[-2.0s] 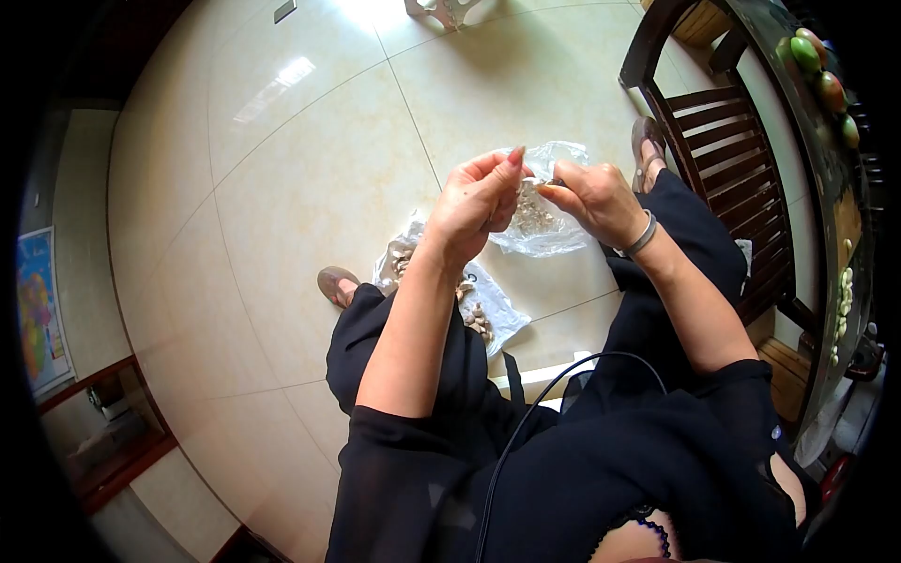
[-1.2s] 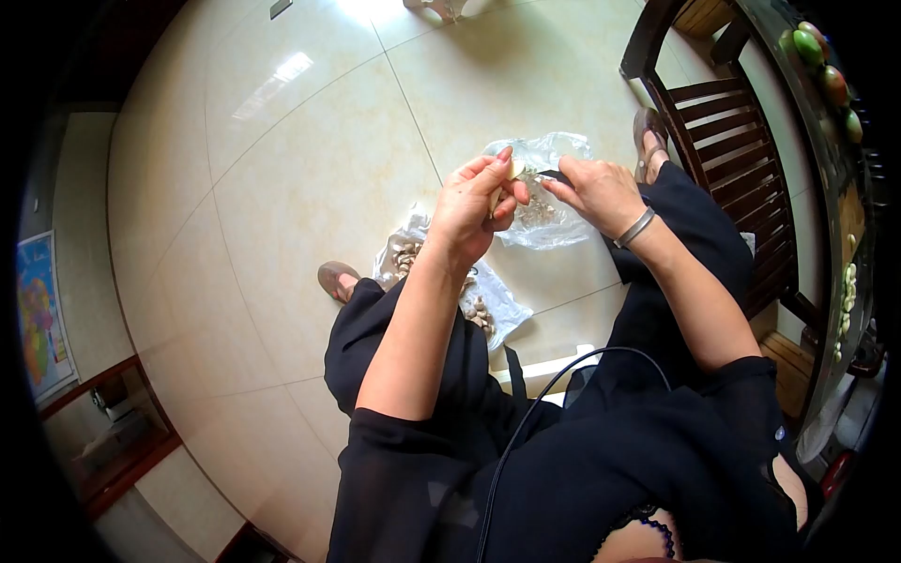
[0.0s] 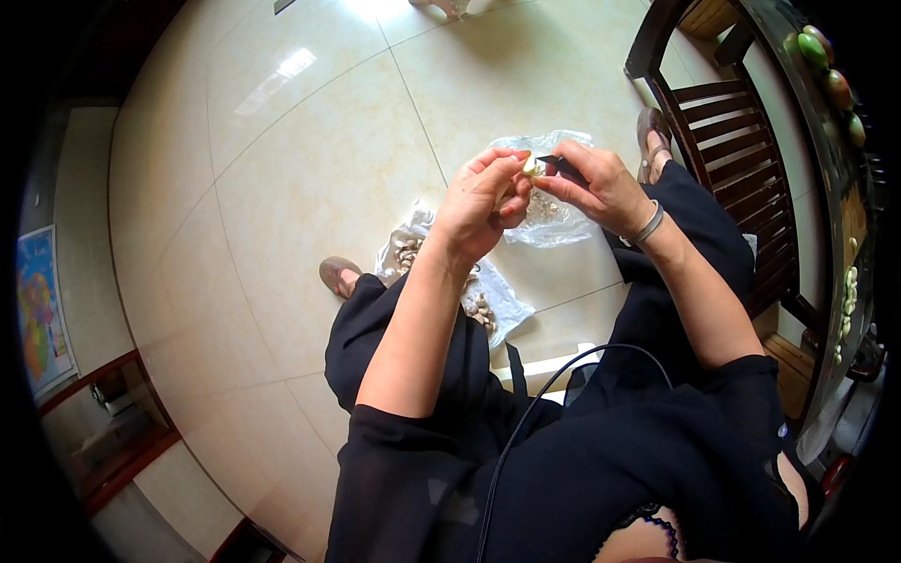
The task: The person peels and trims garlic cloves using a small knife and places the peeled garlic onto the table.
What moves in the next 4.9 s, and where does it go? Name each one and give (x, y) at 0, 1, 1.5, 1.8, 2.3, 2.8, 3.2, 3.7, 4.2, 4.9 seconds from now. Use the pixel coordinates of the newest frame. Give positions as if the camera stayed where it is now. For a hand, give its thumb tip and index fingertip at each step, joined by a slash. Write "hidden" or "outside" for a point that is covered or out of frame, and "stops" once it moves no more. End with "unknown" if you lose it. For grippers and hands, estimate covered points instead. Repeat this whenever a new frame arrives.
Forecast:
left hand: (515, 156)/(524, 160) (529, 153)/(543, 171) (528, 148)/(541, 168) (533, 155)/(543, 172) (530, 155)/(541, 167) (519, 152)/(529, 165) (512, 148)/(516, 164) (523, 148)/(528, 166) (525, 153)/(533, 163) (529, 154)/(534, 162)

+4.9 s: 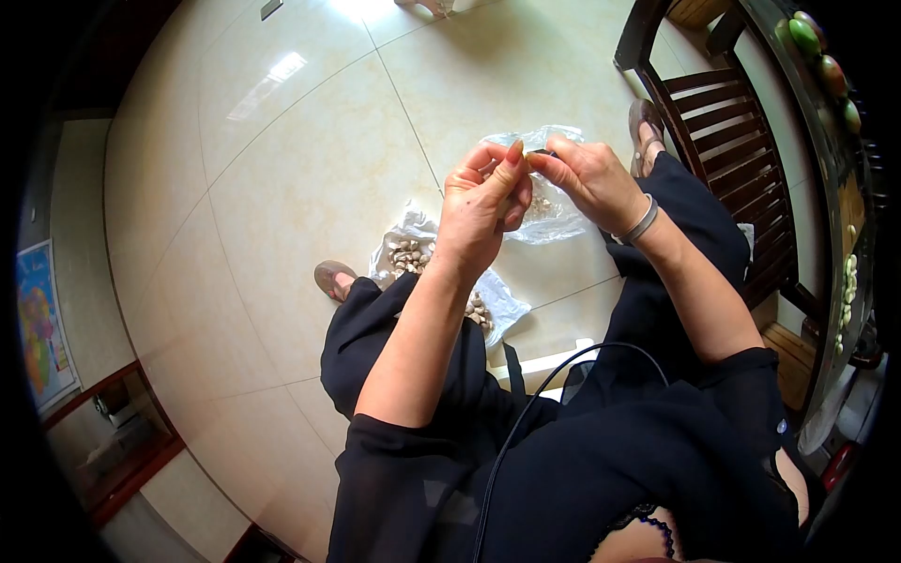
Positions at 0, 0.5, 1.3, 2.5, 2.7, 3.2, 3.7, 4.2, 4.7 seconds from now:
small black knife: (545, 153) (549, 154) (542, 168) (569, 150) (574, 148) (583, 148) (587, 143) (583, 143) (578, 143)
right hand: (536, 165)/(548, 164) (537, 165)/(551, 168) (533, 179)/(560, 174) (536, 155)/(529, 159) (539, 154)/(533, 149) (546, 155)/(531, 146) (551, 147)/(548, 145) (548, 147)/(538, 140) (548, 152)/(545, 146)

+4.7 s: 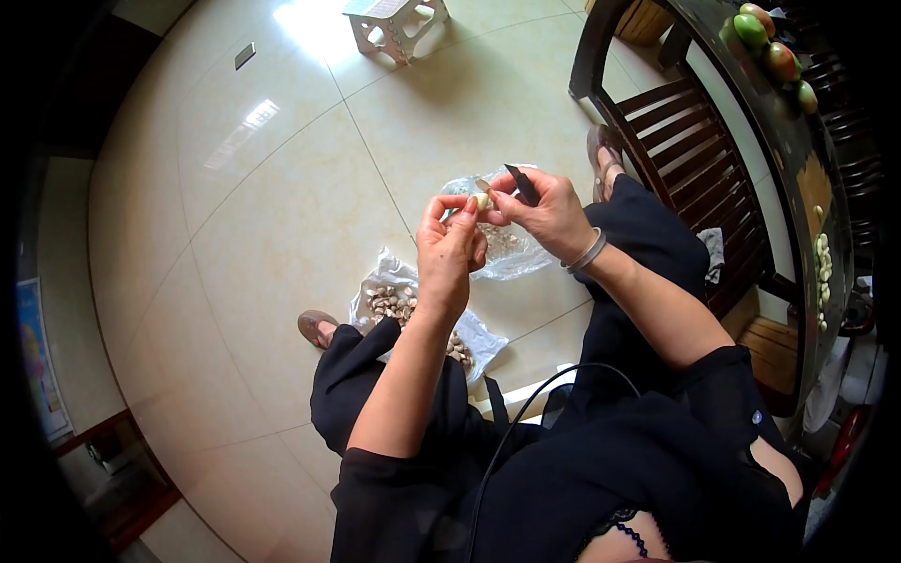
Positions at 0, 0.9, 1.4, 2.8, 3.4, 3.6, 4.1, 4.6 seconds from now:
plump garlic clove: (481, 201) (477, 201) (483, 207) (474, 208) (478, 206) (476, 207) (462, 203) (471, 202)
left hand: (472, 201)/(472, 203) (466, 205)/(467, 202) (482, 211)/(475, 214) (460, 204)/(465, 207) (476, 203)/(482, 195) (470, 204)/(474, 192) (451, 205)/(467, 188) (454, 203)/(467, 193)
right hand: (496, 197)/(494, 191) (496, 205)/(509, 201) (489, 194)/(505, 195) (489, 205)/(487, 209) (493, 202)/(489, 201) (491, 203)/(487, 201) (498, 193)/(503, 189) (494, 209)/(498, 200)

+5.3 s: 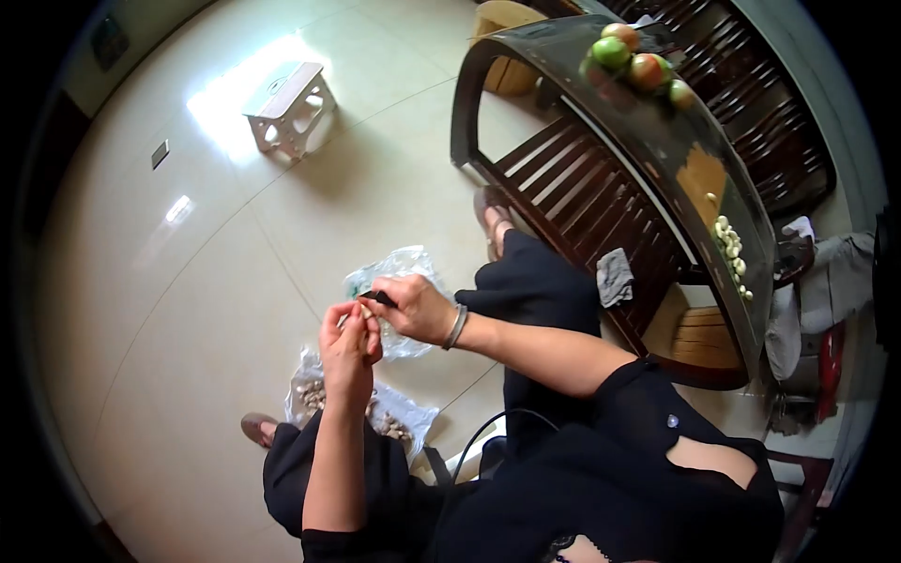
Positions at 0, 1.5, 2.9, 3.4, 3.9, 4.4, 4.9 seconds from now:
small black knife: (380, 297) (384, 290) (722, 198) (378, 303) (390, 271) (382, 314) (378, 323)
plump garlic clove: (365, 311) (362, 306) (711, 209) (701, 218) stops
slender garlic clove: hidden hidden hidden hidden (378, 299) (380, 328) (382, 356)
left hand: (357, 309)/(362, 305) (341, 302)/(359, 315) (365, 339)/(374, 338) (352, 306)/(365, 305) (381, 338)/(378, 329) (405, 368)/(405, 370) (338, 349)/(351, 355)
right hand: (367, 304)/(378, 298) (359, 302)/(373, 301) (711, 202)/(723, 204) (368, 319)/(372, 300) (379, 294)/(384, 289) (396, 324)/(398, 318) (377, 349)/(375, 350)

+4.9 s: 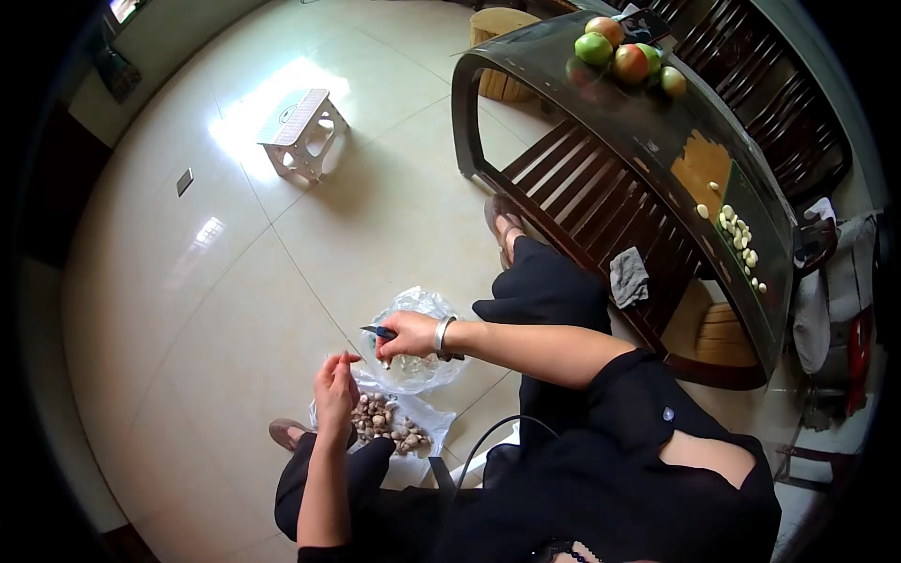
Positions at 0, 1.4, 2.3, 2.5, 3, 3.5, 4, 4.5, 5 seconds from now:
small black knife: (381, 332) (389, 341) (369, 361) (372, 369) (373, 375) (372, 375) (372, 376) (370, 373) (365, 369)
slender garlic clove: (386, 362) (363, 369) (352, 379) (354, 383) (357, 386) (357, 386) (358, 386) (356, 380) (353, 376)
left hand: (344, 356)/(357, 361) (353, 377)/(363, 370) (339, 373)/(353, 372) (342, 373)/(356, 374) (348, 374)/(360, 378) (348, 374)/(360, 380) (350, 372)/(362, 376) stops
right hand: (381, 356)/(380, 356) (376, 364)/(374, 358) (361, 386)/(369, 358) (367, 394)/(373, 364) (368, 399)/(381, 368) (366, 400)/(383, 367) (367, 396)/(384, 368) (362, 391)/(382, 363) (359, 384)/(379, 353)

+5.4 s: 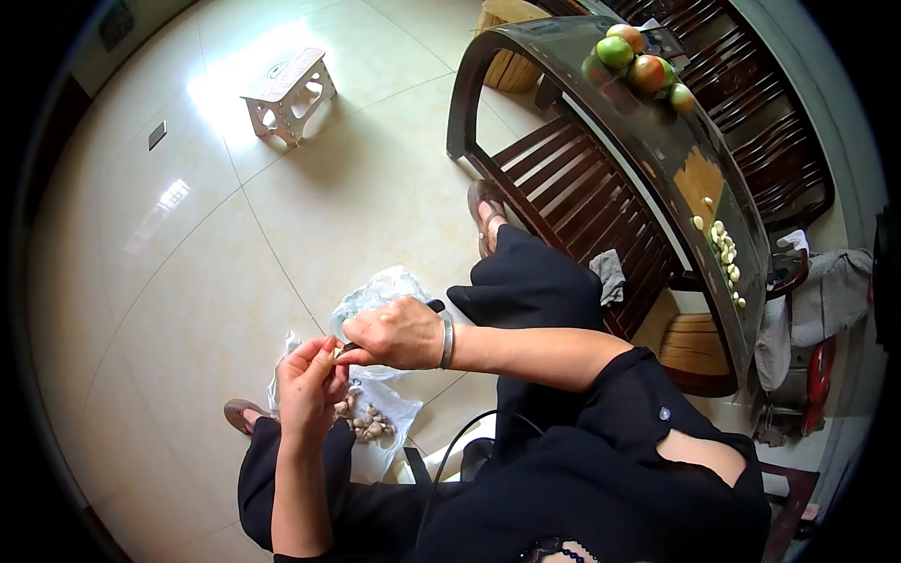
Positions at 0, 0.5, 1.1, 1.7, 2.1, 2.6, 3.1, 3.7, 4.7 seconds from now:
small black knife: (351, 346) (352, 321) hidden hidden hidden (370, 327) (376, 325) (372, 338) (368, 355)
slender garlic clove: (336, 352) (337, 341) (340, 331) (341, 343) (315, 336) (313, 341) (335, 342) (351, 356) (341, 351)
left hand: (328, 345)/(342, 347) (332, 346)/(346, 335) (338, 346)/(348, 342) (339, 352)/(343, 347) (314, 345)/(329, 336) (311, 350)/(325, 340) (332, 352)/(349, 346) (349, 367)/(363, 363) (329, 351)/(352, 355)
right hand: (343, 363)/(369, 335) (342, 337)/(368, 323) (345, 335)/(373, 320) (351, 338)/(368, 335) (354, 339)/(369, 341) (363, 347)/(378, 326) (376, 346)/(378, 333) (362, 358)/(375, 341) (366, 372)/(381, 351)

